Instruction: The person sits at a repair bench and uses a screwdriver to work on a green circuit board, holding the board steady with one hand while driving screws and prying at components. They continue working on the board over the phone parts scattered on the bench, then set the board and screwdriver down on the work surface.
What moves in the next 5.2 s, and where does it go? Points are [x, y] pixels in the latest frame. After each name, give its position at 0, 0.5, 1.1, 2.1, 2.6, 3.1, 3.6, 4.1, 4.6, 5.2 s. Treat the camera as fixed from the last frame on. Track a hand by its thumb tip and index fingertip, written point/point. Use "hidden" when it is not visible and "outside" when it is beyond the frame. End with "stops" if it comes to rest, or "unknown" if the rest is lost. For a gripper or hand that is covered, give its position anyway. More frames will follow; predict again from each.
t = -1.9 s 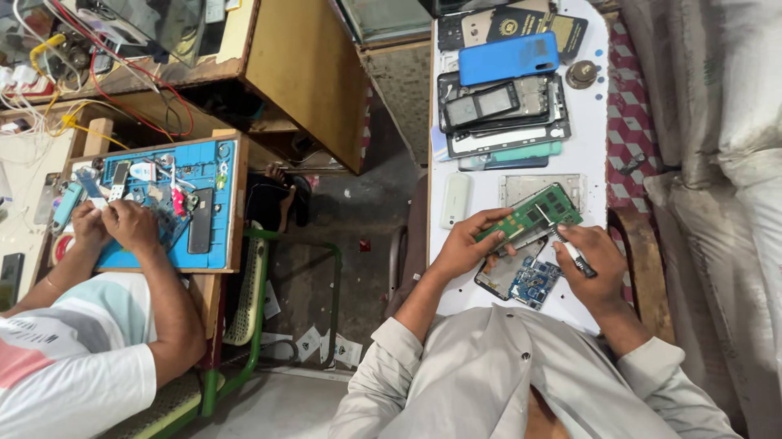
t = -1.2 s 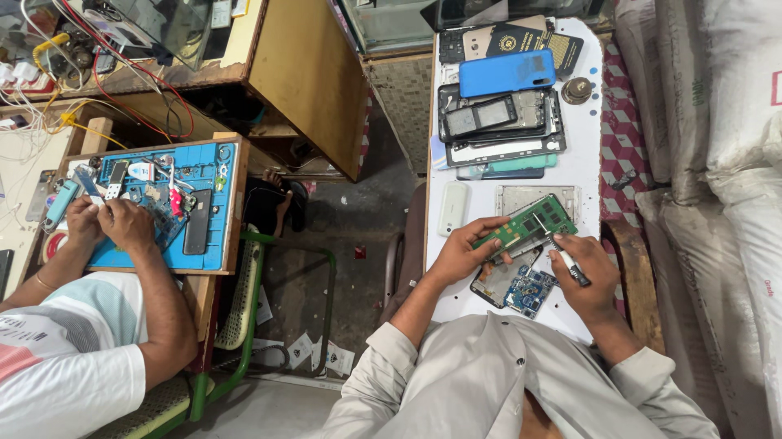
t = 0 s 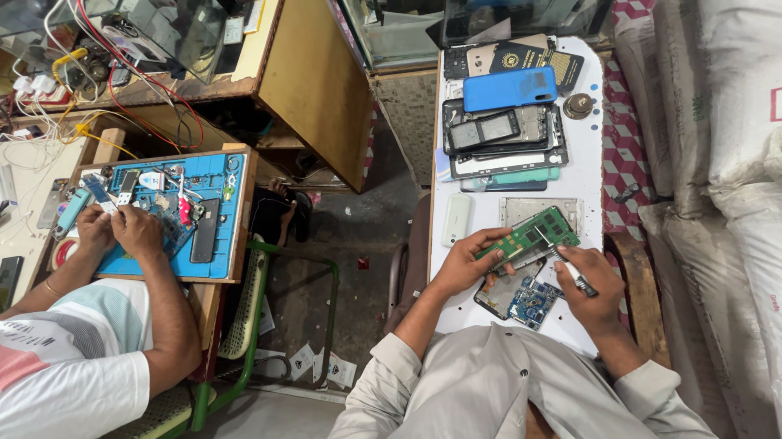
screwdriver with black and silver handle: [571, 268] [575, 264] [560, 262] [565, 260] [567, 262] [568, 263] [567, 263] [561, 268] [563, 271] [594, 265]
right hand: [557, 263]/[563, 249] [563, 257]/[569, 243] [552, 254]/[556, 240] [552, 255]/[556, 242] [553, 259]/[558, 244] [556, 257]/[562, 244] [553, 259]/[559, 244] [551, 265]/[556, 250] [554, 264]/[560, 250] [584, 261]/[589, 243]

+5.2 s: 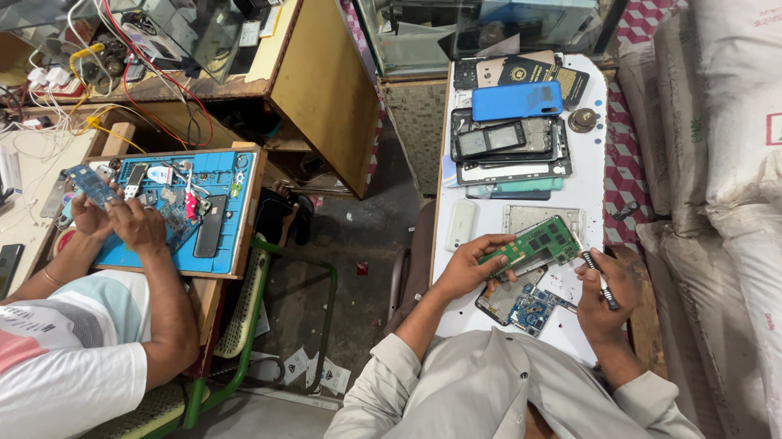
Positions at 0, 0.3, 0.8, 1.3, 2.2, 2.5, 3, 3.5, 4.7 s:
green circuit board: [535, 245] [536, 245] [535, 244] [538, 248] [541, 249] [547, 247] [558, 244] [551, 242] [536, 230]
screwdriver with black and silver handle: [596, 273] [612, 261] [616, 258] [608, 260] [605, 266] [612, 266] [625, 264] [616, 267] [588, 276]
left hand: [506, 260]/[515, 238] [507, 262]/[514, 237] [507, 262]/[515, 238] [507, 263]/[517, 241] [508, 260]/[520, 243] [516, 262]/[526, 243] [521, 258]/[535, 245] [512, 255]/[526, 242] [511, 256]/[519, 227]
right hand: [586, 269]/[591, 251] [589, 262]/[592, 242] [582, 254]/[593, 245] [589, 252]/[585, 248] [582, 254]/[583, 250] [591, 255]/[590, 249] [610, 257]/[606, 244] [627, 270]/[604, 239] [576, 272]/[581, 253]

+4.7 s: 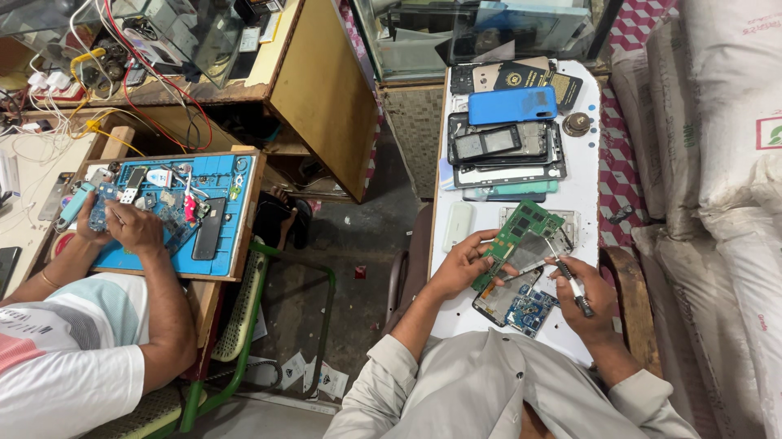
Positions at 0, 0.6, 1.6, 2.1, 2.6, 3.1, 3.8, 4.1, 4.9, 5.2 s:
green circuit board: [519, 234] [519, 235] [519, 239] [518, 240] [517, 240] [518, 240] [517, 240] [518, 240] [531, 240] [534, 240]
left hand: [494, 260]/[502, 231] [493, 261]/[504, 232] [490, 261]/[503, 234] [490, 263]/[503, 235] [490, 263]/[502, 235] [489, 263]/[503, 236] [490, 261]/[503, 236] [494, 263]/[505, 239] [508, 267]/[521, 243] [509, 268]/[521, 246]

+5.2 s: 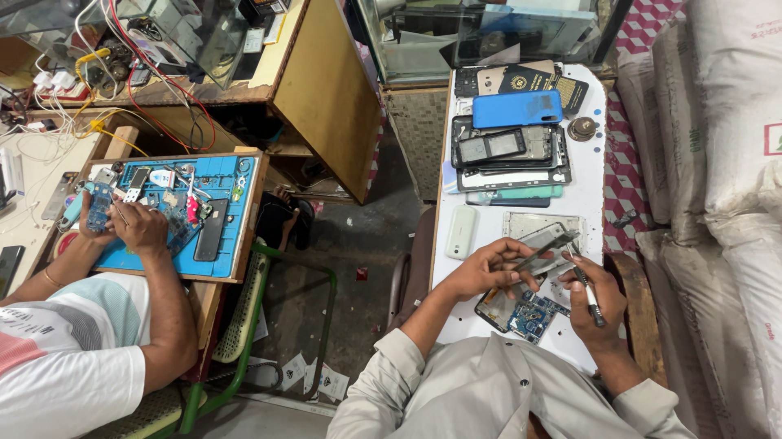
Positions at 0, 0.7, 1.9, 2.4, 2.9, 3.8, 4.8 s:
green circuit board: [544, 249] [528, 246] stops
left hand: [518, 276]/[530, 254] [505, 268]/[523, 240] stops

